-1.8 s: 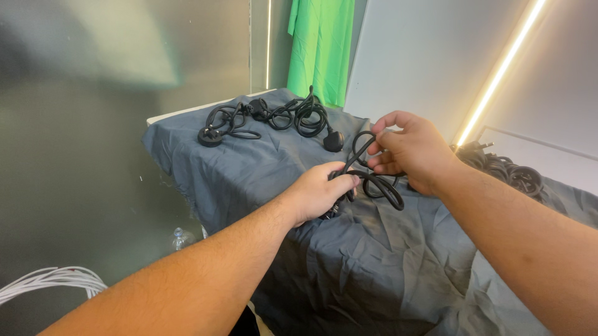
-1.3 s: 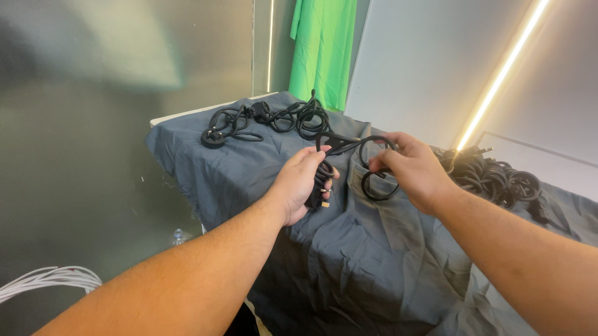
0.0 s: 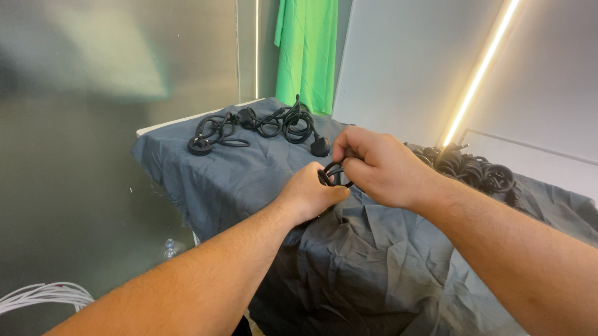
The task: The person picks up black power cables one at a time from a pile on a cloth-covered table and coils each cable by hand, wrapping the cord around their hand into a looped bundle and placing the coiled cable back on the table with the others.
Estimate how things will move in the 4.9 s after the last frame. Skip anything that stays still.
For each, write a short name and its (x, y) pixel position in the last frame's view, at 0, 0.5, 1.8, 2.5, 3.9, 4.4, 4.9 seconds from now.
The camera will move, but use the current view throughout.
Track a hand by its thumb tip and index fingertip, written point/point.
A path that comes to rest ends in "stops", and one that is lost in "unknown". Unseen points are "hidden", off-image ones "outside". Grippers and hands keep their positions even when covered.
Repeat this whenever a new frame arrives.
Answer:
black power cable: (333, 177) (346, 178) (337, 194) (339, 188) (333, 182) (343, 186) (330, 182)
left hand: (348, 192)/(328, 186) (345, 188)/(336, 190) (342, 169)/(337, 183) (339, 181)/(338, 193) (352, 201)/(330, 184) (344, 187)/(344, 192) (328, 162)/(331, 167)
right hand: (351, 165)/(340, 160) (363, 133)/(351, 130) (348, 174)/(337, 162) (366, 149)/(359, 145) (344, 177)/(340, 172) (370, 152)/(354, 142) (376, 191)/(374, 185)

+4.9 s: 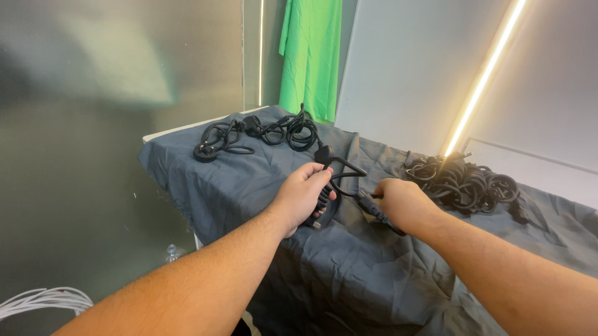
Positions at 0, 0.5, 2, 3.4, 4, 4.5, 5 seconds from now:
black power cable: (332, 190) (340, 192) (331, 188) (335, 196) (336, 194) (336, 200) (358, 180)
left hand: (330, 171)/(332, 176) (350, 201)/(333, 188) (324, 167)/(331, 169) (341, 177)/(343, 174) (338, 176)/(337, 174) (345, 184)/(346, 181) (352, 190)/(345, 189)
right hand: (377, 200)/(375, 194) (368, 190)/(364, 181) (370, 182)/(359, 198) (364, 207)/(352, 193) (344, 198)/(355, 185) (363, 187)/(353, 186) (373, 181)/(383, 181)

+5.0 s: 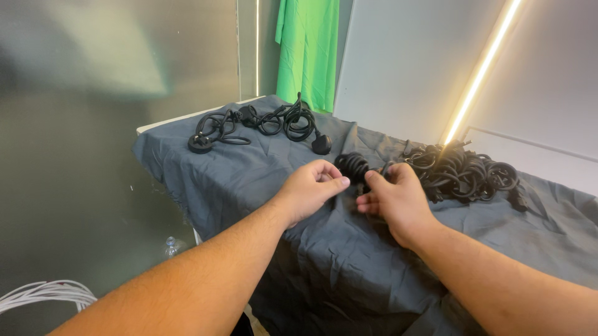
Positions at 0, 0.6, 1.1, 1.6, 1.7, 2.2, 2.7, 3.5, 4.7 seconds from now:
black power cable: (355, 170) (343, 174) (355, 174) (366, 168) (373, 159) (382, 158) (393, 156) stops
black power cable: (301, 124) (301, 124) (301, 124) (301, 124) (301, 124) (301, 124) (301, 124) (295, 124) (328, 151)
left hand: (349, 180)/(342, 179) (341, 181)/(340, 181) (347, 179)/(338, 171) (345, 183)/(340, 178) (346, 189)/(340, 183) (342, 190)/(331, 180) (303, 161)/(304, 161) (306, 168)/(307, 169) (316, 156)/(312, 157)
right hand: (370, 171)/(380, 171) (352, 197)/(351, 180) (355, 202)/(355, 172) (362, 188)/(363, 177) (368, 180)/(368, 168) (368, 181)/(373, 154) (333, 164)/(331, 145) (325, 165)/(320, 150) (377, 174)/(366, 162)

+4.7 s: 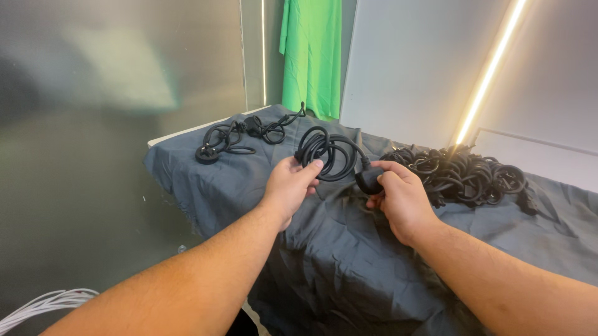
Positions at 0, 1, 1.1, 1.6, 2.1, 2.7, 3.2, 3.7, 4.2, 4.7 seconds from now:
black power cable: (330, 157) (348, 177) (346, 176) (360, 173) (376, 184) (353, 175) (320, 161) (337, 173) stops
left hand: (319, 162)/(316, 163) (336, 190)/(336, 187) (329, 181)/(331, 175) (342, 202)/(345, 167) (319, 184)/(318, 163) (325, 184)/(323, 175) (305, 165)/(308, 168) (330, 179)/(336, 182) (320, 177)/(320, 188) (314, 174)/(323, 174)
right hand: (382, 178)/(370, 167) (368, 180)/(368, 173) (372, 177)/(373, 168) (373, 178)/(381, 160) (393, 189)/(396, 160) (381, 159)/(380, 151) (377, 156)/(372, 157) (366, 166)/(355, 162) (370, 163)/(379, 144) (373, 174)/(380, 160)

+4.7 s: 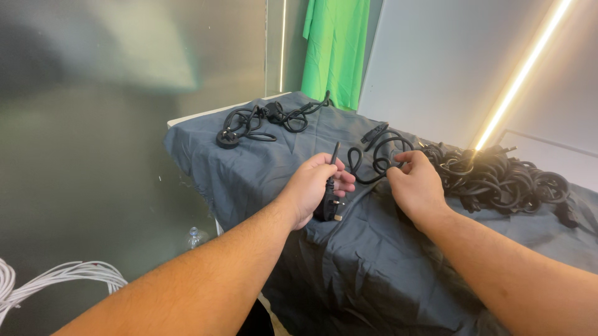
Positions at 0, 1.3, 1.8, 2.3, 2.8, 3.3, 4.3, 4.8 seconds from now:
black power cable: (363, 164) (351, 171) (362, 171) (357, 176) (366, 185) (357, 170) (353, 179) (379, 181)
left hand: (333, 167)/(343, 167) (355, 175)/(353, 182) (344, 169)/(349, 173) (354, 164)/(347, 187) (356, 167)/(349, 199) (332, 160)/(337, 154) (339, 172)/(341, 184) (385, 197)/(352, 187)
right hand: (394, 171)/(402, 158) (364, 173)/(370, 159) (375, 151)/(374, 159) (381, 162)/(378, 156) (380, 149)/(374, 147) (374, 166)/(375, 177) (376, 217)/(371, 213) (379, 166)/(372, 168)

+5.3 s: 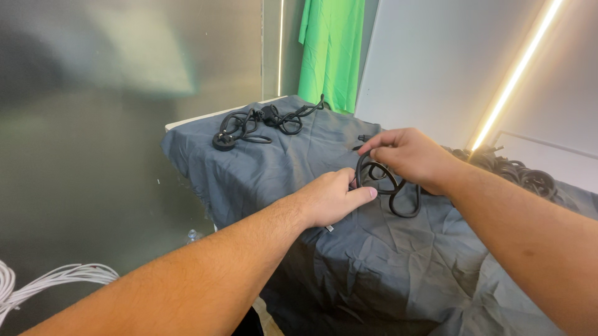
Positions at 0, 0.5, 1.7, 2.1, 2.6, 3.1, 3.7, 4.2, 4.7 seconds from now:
black power cable: (378, 181) (370, 182) (350, 177) (364, 184) (366, 183) (340, 171) (347, 178) (355, 179) (344, 172)
left hand: (372, 193)/(353, 190) (361, 198)/(353, 191) (334, 155)/(339, 172) (361, 167)/(347, 180) (361, 177)/(351, 193) (314, 151)/(331, 153) (343, 162)/(343, 177) (366, 182)/(346, 191) (331, 153)/(342, 169)
right hand: (377, 157)/(366, 158) (371, 158)/(366, 164) (372, 199)/(366, 194) (369, 163)/(362, 154) (376, 160)/(369, 153) (375, 167)/(372, 176) (364, 182)/(374, 181) (362, 160)/(357, 165) (372, 148)/(357, 148)

